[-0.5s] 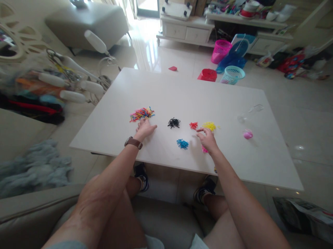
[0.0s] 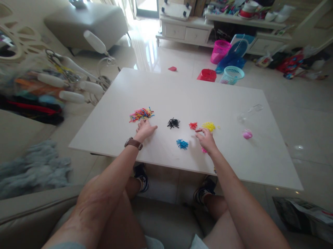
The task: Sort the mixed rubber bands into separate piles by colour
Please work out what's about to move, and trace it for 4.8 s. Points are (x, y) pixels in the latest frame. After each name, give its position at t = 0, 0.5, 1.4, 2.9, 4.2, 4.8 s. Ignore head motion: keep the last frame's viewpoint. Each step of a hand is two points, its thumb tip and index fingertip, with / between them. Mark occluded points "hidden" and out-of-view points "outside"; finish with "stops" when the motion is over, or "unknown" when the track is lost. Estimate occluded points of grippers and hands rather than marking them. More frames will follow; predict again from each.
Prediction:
yellow rubber band: hidden hidden hidden (179, 139) (183, 137) (198, 130)
left hand: (157, 127)/(151, 123) (157, 126)/(152, 122) (157, 125)/(154, 123) (182, 139)/(180, 137) (184, 139)/(182, 135) (183, 136)/(181, 134)
right hand: (197, 134)/(196, 133) (196, 135)/(195, 133) (196, 135)/(194, 133) (206, 137)/(205, 138) (187, 146)/(180, 143) (197, 136)/(194, 130)

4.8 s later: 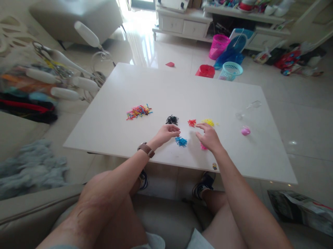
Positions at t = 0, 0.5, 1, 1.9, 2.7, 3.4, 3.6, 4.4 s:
yellow rubber band: hidden hidden hidden hidden (177, 135) (183, 135) (183, 135) (188, 133)
left hand: (182, 134)/(180, 132) (164, 128)/(161, 122) (154, 125)/(148, 117) (153, 118)/(151, 114) (179, 134)/(178, 131) (182, 137)/(182, 136) (182, 137)/(182, 137) (177, 137)/(179, 137)
right hand: (196, 133)/(193, 127) (205, 131)/(208, 125) (203, 130)/(205, 125) (202, 130)/(202, 126) (186, 135)/(184, 130) (184, 136)/(182, 135) (184, 136)/(182, 134) (189, 132)/(189, 132)

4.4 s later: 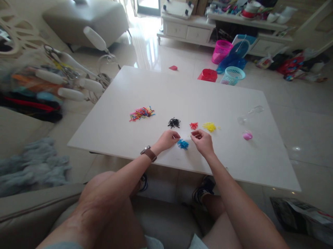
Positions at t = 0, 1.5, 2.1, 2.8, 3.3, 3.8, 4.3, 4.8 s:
yellow rubber band: (189, 136) (189, 135) (204, 128) hidden hidden hidden hidden hidden
left hand: (178, 139)/(180, 139) (184, 137)/(183, 135) (182, 135)/(181, 135) (179, 134)/(180, 135) (172, 132)/(173, 130) (154, 128)/(150, 120) (154, 125)/(148, 118) (151, 116)/(148, 115)
right hand: (191, 135)/(191, 135) (191, 135)/(189, 134) (201, 130)/(204, 124) unknown

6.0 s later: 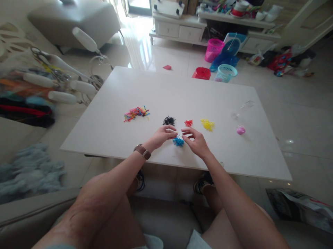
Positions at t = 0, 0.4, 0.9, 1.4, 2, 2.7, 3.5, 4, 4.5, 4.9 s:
yellow rubber band: (177, 135) (180, 136) (183, 134) (182, 134) (182, 135) (184, 130) (181, 132) (183, 134) (188, 131) (210, 128)
left hand: (180, 134)/(176, 131) (182, 140)/(180, 135) (177, 141)/(177, 138) (181, 138)/(181, 135) (182, 135)/(181, 136) (176, 130)/(175, 131) (180, 131)/(179, 133) (180, 132)/(179, 134) (180, 131)/(180, 132) (174, 132)/(176, 130)
right hand: (183, 136)/(180, 132) (182, 136)/(180, 137) (186, 133)/(185, 134) (184, 134)/(183, 135) (184, 134)/(184, 136) (191, 131)/(192, 133) (183, 135)/(181, 134) (184, 137)/(181, 134) (190, 134)/(187, 130) (208, 131)/(209, 125)

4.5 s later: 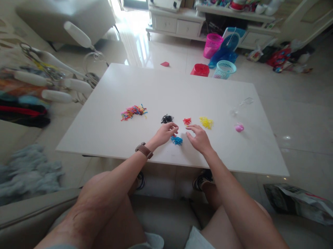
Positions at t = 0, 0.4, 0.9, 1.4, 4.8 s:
yellow rubber band: (186, 129) (209, 126) hidden hidden hidden
left hand: (179, 129)/(178, 130) (173, 130)/(175, 129) (158, 127)/(153, 120) (152, 124)/(147, 116) (148, 123)/(148, 121)
right hand: (188, 133)/(185, 129) (207, 129)/(208, 123) (202, 129)/(203, 123) (201, 129)/(201, 125) (193, 135)/(192, 132)

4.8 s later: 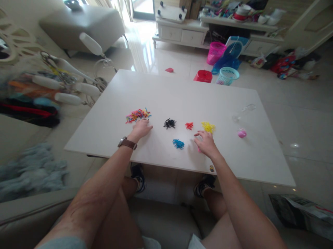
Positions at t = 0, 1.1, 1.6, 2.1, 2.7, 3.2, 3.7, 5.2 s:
yellow rubber band: hidden hidden (178, 134) (179, 137) (211, 130) hidden hidden hidden
left hand: (151, 126)/(151, 124) (157, 129)/(154, 126) (177, 135)/(177, 135) (179, 137)/(178, 137) (169, 133)/(171, 132) (157, 129)/(154, 126) (153, 128)/(150, 125) (145, 127)/(138, 122)
right hand: (195, 139)/(194, 137) (193, 139)/(192, 137) (182, 143)/(179, 139) (182, 143)/(178, 140) (205, 135)/(210, 129) (203, 135)/(206, 130) (203, 135)/(204, 131) (198, 138)/(199, 134)

